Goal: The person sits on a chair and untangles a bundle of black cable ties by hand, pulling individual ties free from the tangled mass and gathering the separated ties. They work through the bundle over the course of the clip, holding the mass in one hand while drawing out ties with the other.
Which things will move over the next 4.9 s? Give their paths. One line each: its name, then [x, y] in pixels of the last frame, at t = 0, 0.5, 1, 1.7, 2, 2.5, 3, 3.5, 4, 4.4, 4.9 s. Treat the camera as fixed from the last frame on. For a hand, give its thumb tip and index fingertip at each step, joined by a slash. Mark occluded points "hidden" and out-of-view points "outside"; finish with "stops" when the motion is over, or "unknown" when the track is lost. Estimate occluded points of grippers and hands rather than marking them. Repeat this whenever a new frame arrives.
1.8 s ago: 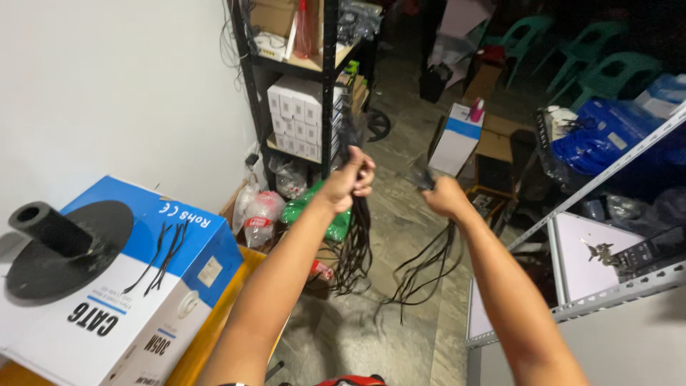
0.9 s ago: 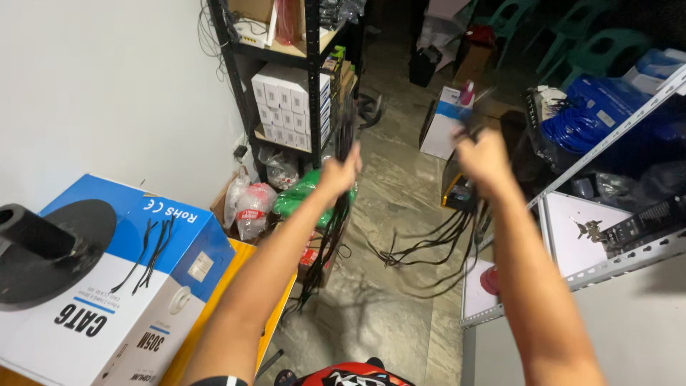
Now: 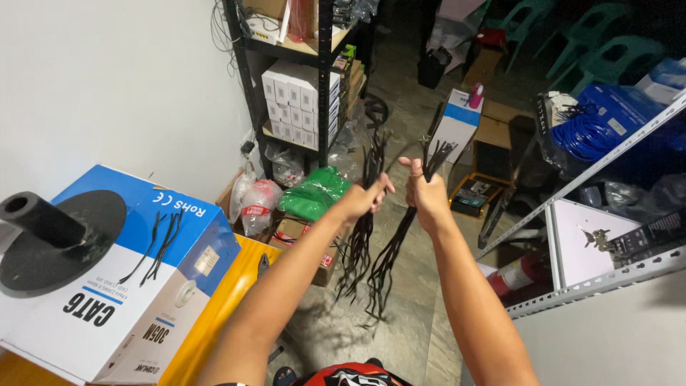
bundle of black cable ties: [364, 231] [365, 228] [368, 226] [348, 240] [333, 234] [369, 225] [372, 231] [353, 234] [358, 224] [375, 223] [377, 223]
left hand: [385, 175]/[391, 192] [383, 183]/[377, 205] [381, 185]/[379, 205] [362, 179]/[365, 196] [353, 174]/[348, 190] [379, 180]/[387, 199] [388, 192]/[380, 210] [353, 172]/[365, 178] [380, 172]/[381, 172] [393, 178]/[394, 178] [395, 179]/[396, 180]
right hand: [417, 161]/[402, 165] [402, 163]/[383, 165] [390, 167]/[382, 176] [464, 142]/[451, 165] [577, 125]/[539, 146] [393, 160]/[388, 168] [392, 167]/[396, 180] [407, 164]/[411, 180] [395, 182]/[404, 188] [388, 184]/[386, 191] [392, 184]/[382, 176]

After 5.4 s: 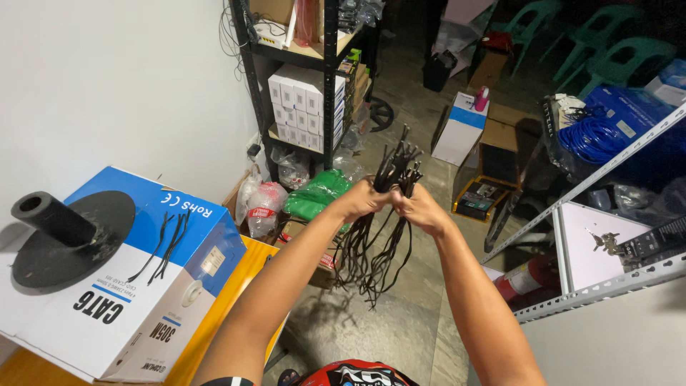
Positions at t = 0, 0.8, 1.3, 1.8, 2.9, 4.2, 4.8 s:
bundle of black cable ties: [381, 223] [358, 181] [363, 168] [380, 215] [376, 230] [379, 228] [374, 220]
left hand: [404, 194]/[394, 197] [352, 92]/[355, 110] [339, 65]/[350, 80] [399, 169]/[404, 178] [393, 194]/[390, 208] [387, 173]/[389, 171] [385, 170]/[386, 167]
right hand: [391, 194]/[391, 203] [385, 275]/[386, 276] [428, 342]/[436, 345] [393, 202]/[396, 186] [398, 167]/[397, 175] [391, 179]/[390, 192] [386, 184]/[384, 197]

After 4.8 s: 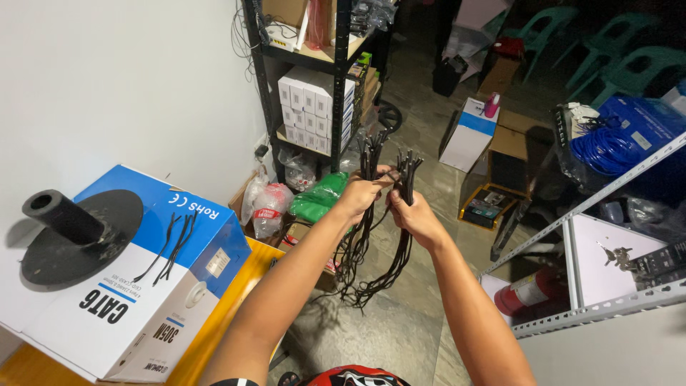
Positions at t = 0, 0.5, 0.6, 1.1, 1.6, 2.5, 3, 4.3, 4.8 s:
bundle of black cable ties: [381, 227] [376, 228] [377, 228] [381, 234] [380, 226] [386, 204] [381, 223] [387, 238] [388, 226]
left hand: [394, 177]/[395, 174] [398, 184]/[402, 180] [395, 182]/[402, 183] [406, 196]/[415, 186] [396, 158]/[398, 168] [381, 114]/[385, 129] [407, 179]/[409, 188] [378, 172]/[389, 184] [395, 179]/[397, 176]
right hand: [395, 191]/[392, 205] [395, 186]/[386, 184] [394, 186]/[385, 180] [393, 201]/[396, 204] [382, 217]/[389, 225] [440, 341]/[440, 343] [382, 212]/[399, 183] [412, 175]/[408, 175] [398, 188]/[401, 198]

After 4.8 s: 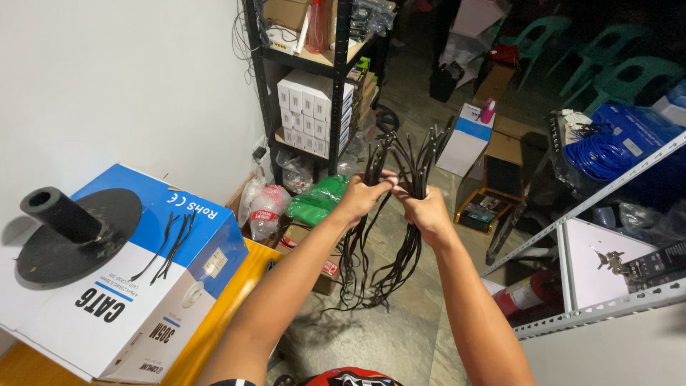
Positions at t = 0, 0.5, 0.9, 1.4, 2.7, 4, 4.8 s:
left hand: [394, 181]/[395, 178] [391, 169]/[394, 165] [394, 179]/[395, 181] [398, 179]/[400, 186] [391, 189]/[395, 203] [399, 176]/[401, 176] [414, 189]/[407, 189]
right hand: [396, 190]/[400, 200] [391, 194]/[387, 205] [394, 192]/[390, 207] [390, 195]/[389, 213] [404, 177]/[408, 189] [393, 191]/[391, 206] [393, 203]/[388, 203]

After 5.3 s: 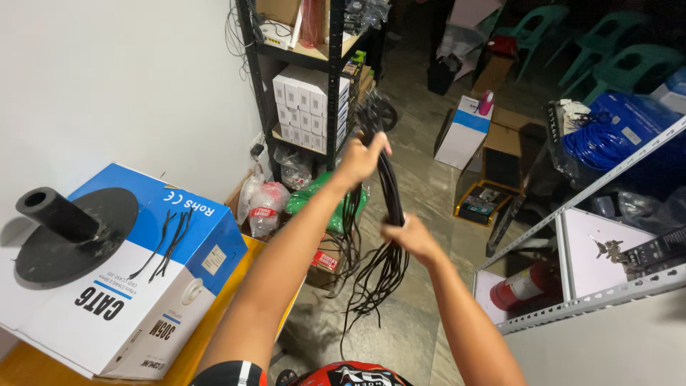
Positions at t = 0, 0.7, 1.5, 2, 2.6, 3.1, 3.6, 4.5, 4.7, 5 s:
bundle of black cable ties: [386, 209] [389, 190] [392, 186] [399, 209] [384, 217] [395, 225] [393, 216] [392, 227] stops
left hand: [382, 133]/[384, 151] [356, 87]/[361, 103] [363, 90]/[367, 105] [421, 166]/[417, 182] [404, 171]/[400, 164] [398, 192]/[405, 193] [395, 192]/[396, 196] [389, 186]/[394, 184] stops
right hand: [381, 230]/[383, 230] [430, 350]/[431, 344] [433, 331]/[443, 326] [427, 225]/[424, 209] [384, 190]/[390, 189] [393, 181]/[393, 181] [393, 177]/[397, 189] [398, 176]/[397, 179] [396, 177]/[397, 178] [392, 176]/[391, 178]

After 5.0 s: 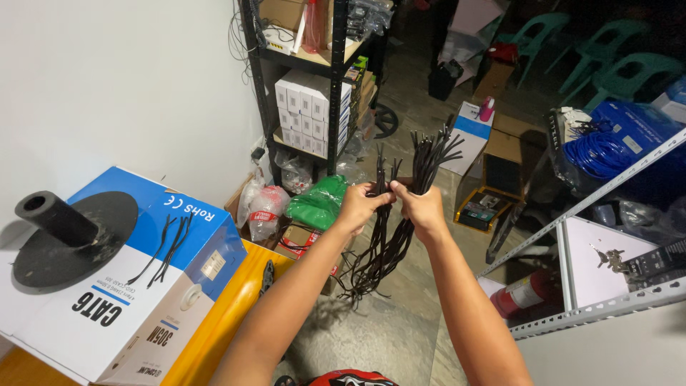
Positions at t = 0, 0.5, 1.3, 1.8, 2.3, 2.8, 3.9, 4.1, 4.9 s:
bundle of black cable ties: [392, 231] [389, 234] [388, 230] [383, 235] [380, 239] [378, 237] [389, 242] stops
left hand: [391, 196]/[391, 189] [390, 186]/[390, 189] [398, 183]/[397, 190] [408, 185]/[407, 197] [405, 211]/[409, 204] [404, 207]/[402, 213] [392, 181]/[386, 178] [387, 178]/[387, 180] [389, 177]/[396, 174]
right hand: [394, 184]/[393, 186] [391, 192]/[389, 193] [386, 199]/[388, 214] [384, 215]/[384, 218] [389, 218]/[384, 222] [398, 225]/[397, 212] [396, 198]/[398, 210] [401, 189]/[405, 204] [388, 192]/[390, 196]

